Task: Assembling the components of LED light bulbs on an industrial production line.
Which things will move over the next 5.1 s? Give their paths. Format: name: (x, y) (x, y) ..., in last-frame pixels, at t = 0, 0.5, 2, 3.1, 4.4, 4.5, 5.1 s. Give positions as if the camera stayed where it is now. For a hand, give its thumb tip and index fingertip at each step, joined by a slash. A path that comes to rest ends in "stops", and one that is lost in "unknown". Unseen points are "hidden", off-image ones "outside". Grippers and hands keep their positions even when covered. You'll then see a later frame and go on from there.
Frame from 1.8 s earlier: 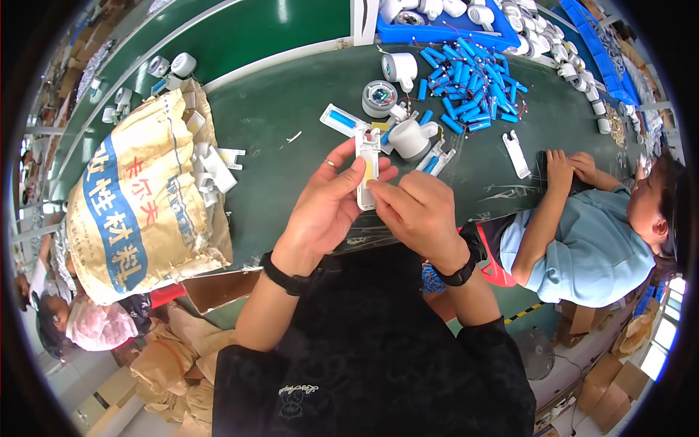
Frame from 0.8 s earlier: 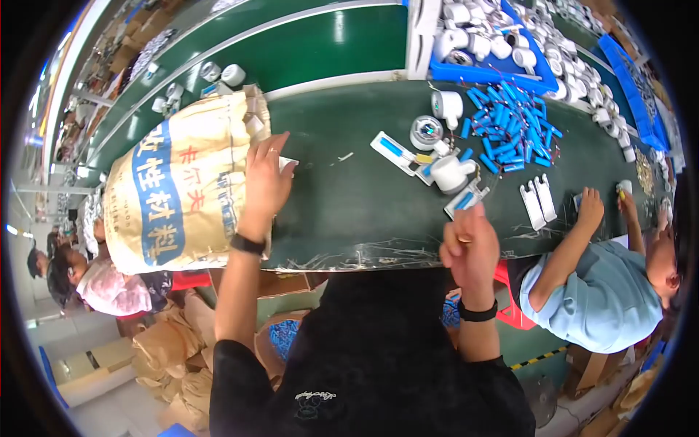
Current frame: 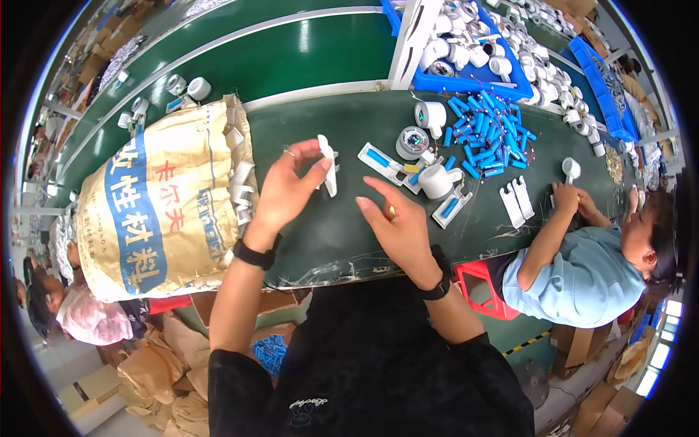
white plastic handle shell: (327, 162) (338, 194) (498, 212) (498, 212) hidden hidden hidden
white plastic handle shell: hidden hidden (313, 178) (350, 221) (504, 204) (503, 200) (532, 186)
yellow adhesive backing strips: (391, 211) hidden (525, 268) hidden (519, 256) (519, 262) (408, 258)
left hand: (327, 162)/(321, 148) (326, 194)/(337, 160) (474, 218)/(466, 194) (338, 221)/(347, 191) (499, 206)/(494, 191) (502, 201)/(496, 186) (244, 177)/(230, 168)
right hand: (369, 199)/(366, 185) (347, 191)/(339, 206) (541, 250)/(530, 263) (366, 229)/(368, 249) (531, 247)/(524, 246) (532, 253)/(524, 255) (407, 223)/(404, 240)

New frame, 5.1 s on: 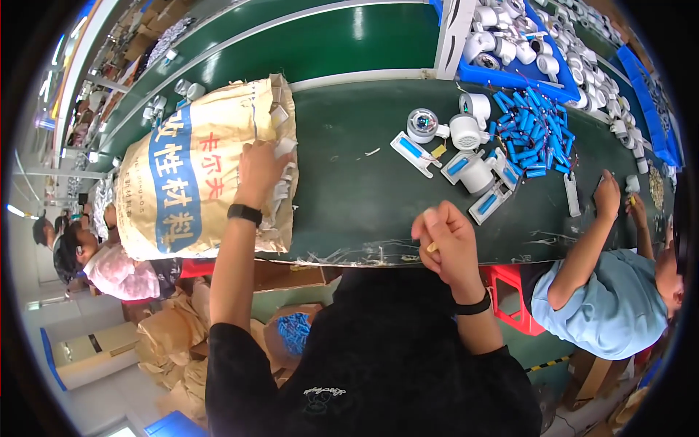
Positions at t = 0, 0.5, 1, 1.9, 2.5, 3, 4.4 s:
white plastic handle shell: (284, 147) (293, 140) (376, 205) (380, 203) (539, 215) (563, 195) (563, 195)
yellow adhesive backing strips: (433, 247) hidden hidden hidden (540, 250) (473, 254) hidden
left hand: (285, 154)/(273, 144) (303, 153)/(295, 131) (341, 217)/(351, 171) (369, 197)/(383, 175) (532, 207)/(536, 196) (398, 187)/(402, 167) (401, 182)/(411, 166)
right hand: (436, 211)/(431, 228) (414, 207)/(397, 216) (372, 208)/(366, 224) (392, 238)/(386, 227) (549, 254)/(546, 252) (491, 218)/(476, 245) (414, 225)/(414, 212)

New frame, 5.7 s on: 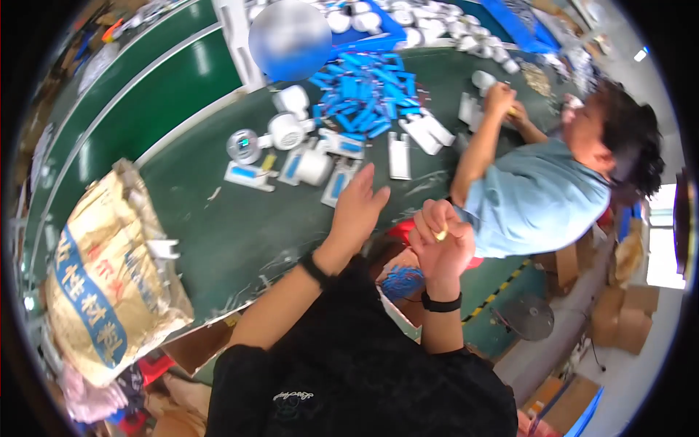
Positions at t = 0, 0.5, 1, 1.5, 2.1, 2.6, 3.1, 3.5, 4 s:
white plastic handle shell: (163, 249) (169, 243) (186, 236) (224, 235) (252, 227) (394, 172) (402, 165) stops
yellow adhesive backing strips: (440, 234) (315, 245) hidden hidden hidden (445, 219) (365, 231) (211, 295) hidden
left hand: (382, 187)/(372, 168) (160, 229)/(158, 211) (182, 220)/(196, 198) (217, 215)/(240, 200) (241, 208)/(265, 199) (389, 158)/(383, 147) (278, 218)/(280, 199) (199, 327)/(188, 321) (229, 315)/(226, 310)
right hand: (450, 215)/(442, 223) (309, 203)/(309, 237) (243, 247)/(230, 233) (261, 258)/(246, 250) (279, 247)/(268, 244) (456, 220)/(452, 217) (364, 199)/(362, 217) (194, 311)/(201, 309) (221, 297)/(218, 302)

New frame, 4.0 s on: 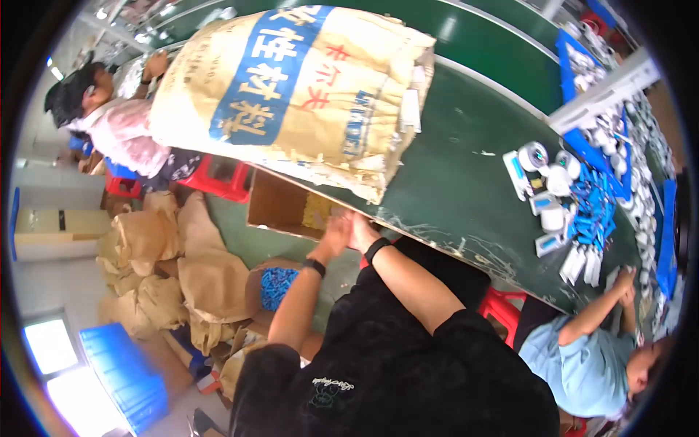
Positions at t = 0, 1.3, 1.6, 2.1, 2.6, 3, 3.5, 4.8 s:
open round white housing with wired battery handle: (532, 156) (481, 102) (468, 98) (467, 99) (468, 101) (464, 110) (465, 110) (441, 113)
round white grille housing with wired battery handle: (558, 180) (558, 180) (558, 180) (538, 170) (541, 171) (538, 165) (540, 166) (530, 168)
left hand: (330, 229)/(328, 222) (473, 116)/(473, 100) (491, 130)/(472, 129) (478, 123)/(476, 128) (472, 128)/(469, 133) (459, 140)/(455, 145) (458, 141)/(454, 146) (437, 147)/(429, 151)
right hand: (338, 210)/(330, 211) (553, 188)/(561, 174) (560, 200)/(564, 191) (543, 198)/(543, 197) (541, 201)/(547, 201) (537, 203)/(542, 202) (533, 204)/(540, 205) (531, 213)/(537, 205)

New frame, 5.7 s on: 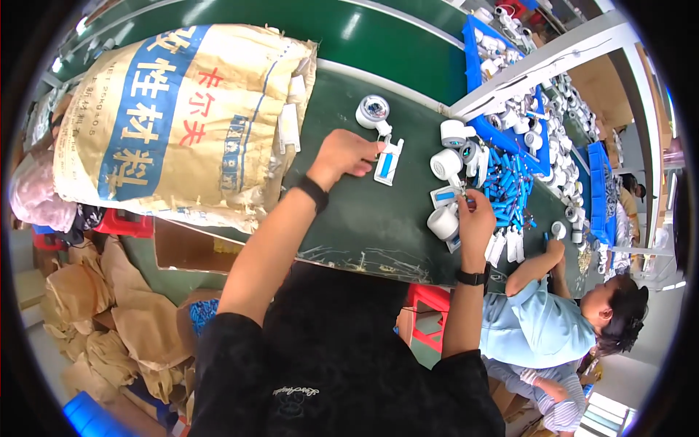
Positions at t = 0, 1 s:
open round white housing with wired battery handle: (372, 111) (370, 32)
left hand: (383, 151)/(373, 154) (430, 111)/(410, 107)
right hand: (461, 200)/(468, 194) (440, 204)/(447, 192)

